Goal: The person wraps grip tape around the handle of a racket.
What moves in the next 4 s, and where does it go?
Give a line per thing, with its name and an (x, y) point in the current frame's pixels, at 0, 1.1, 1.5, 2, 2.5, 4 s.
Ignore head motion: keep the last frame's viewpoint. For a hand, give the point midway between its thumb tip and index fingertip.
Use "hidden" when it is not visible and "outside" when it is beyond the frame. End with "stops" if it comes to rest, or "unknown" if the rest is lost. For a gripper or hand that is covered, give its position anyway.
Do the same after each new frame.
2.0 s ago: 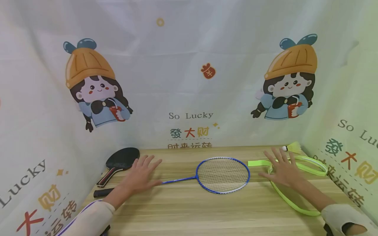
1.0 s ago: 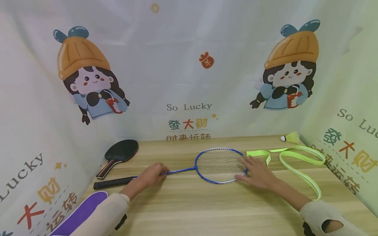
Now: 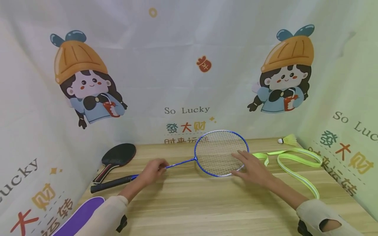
blue badminton racket: (182, 163) (215, 138) (217, 126) (211, 110) (200, 105) (164, 107)
neon green grip tape: (283, 167) (283, 167) (283, 167) (283, 167) (283, 167) (274, 171)
left hand: (165, 164) (196, 146) (198, 141) (191, 147) (190, 142) (173, 137)
right hand: (224, 159) (204, 139) (205, 128) (202, 112) (192, 108) (238, 148)

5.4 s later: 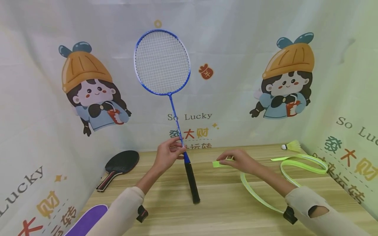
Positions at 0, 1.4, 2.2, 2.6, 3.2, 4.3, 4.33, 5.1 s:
blue badminton racket: (175, 112) (180, 112) (181, 111) (179, 113) (178, 112) (170, 114) (170, 114) (168, 117)
neon green grip tape: (280, 197) (282, 188) (283, 188) (282, 189) (284, 189) (283, 189) (283, 189) (280, 191)
left hand: (181, 141) (186, 142) (184, 147) (183, 159) (184, 159) (184, 157) (184, 158) (181, 156)
right hand: (212, 159) (188, 159) (186, 160) (185, 161) (184, 161) (187, 163) (187, 164) (184, 168)

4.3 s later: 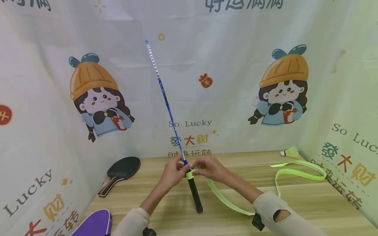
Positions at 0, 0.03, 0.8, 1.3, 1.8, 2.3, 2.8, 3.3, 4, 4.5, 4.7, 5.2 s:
blue badminton racket: (171, 120) (171, 120) (169, 123) (168, 124) (169, 124) (165, 126) (160, 128) (161, 130) (162, 128) (161, 129) (161, 129) (156, 131)
left hand: (185, 162) (185, 162) (182, 161) (183, 162) (184, 160) (180, 161) (177, 162) (178, 161) (177, 160) stops
right hand: (187, 168) (187, 168) (184, 172) (184, 173) (186, 172) (184, 171) (180, 174) (183, 172) (182, 174) (180, 176) (180, 177) (184, 175)

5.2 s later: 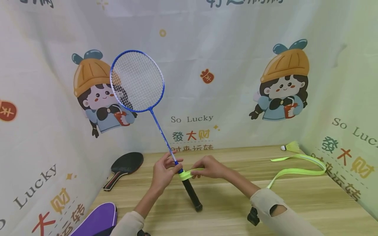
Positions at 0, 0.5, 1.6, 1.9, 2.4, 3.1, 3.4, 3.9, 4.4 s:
neon green grip tape: (272, 182) (271, 183) (267, 187) (267, 185) (267, 185) (263, 185) stops

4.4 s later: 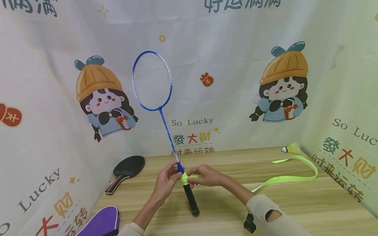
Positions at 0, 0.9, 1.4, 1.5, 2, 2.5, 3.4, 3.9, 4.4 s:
blue badminton racket: (165, 126) (165, 127) (164, 126) (165, 126) (161, 128) (161, 128) (159, 130) stops
neon green grip tape: (263, 185) (259, 184) (256, 183) (257, 183) (253, 182) (252, 182) (251, 182) (248, 181) (247, 180)

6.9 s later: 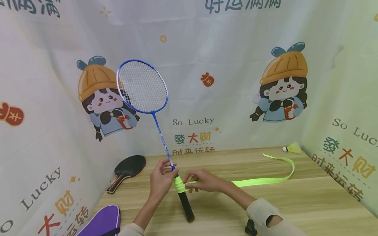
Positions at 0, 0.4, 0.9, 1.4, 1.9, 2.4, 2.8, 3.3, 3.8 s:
blue badminton racket: (159, 130) (159, 131) (160, 129) (159, 129) (162, 127) (167, 125) (166, 126) (167, 125) (162, 126)
neon green grip tape: (246, 183) (246, 182) (245, 183) (244, 184) (241, 185) (237, 186) stops

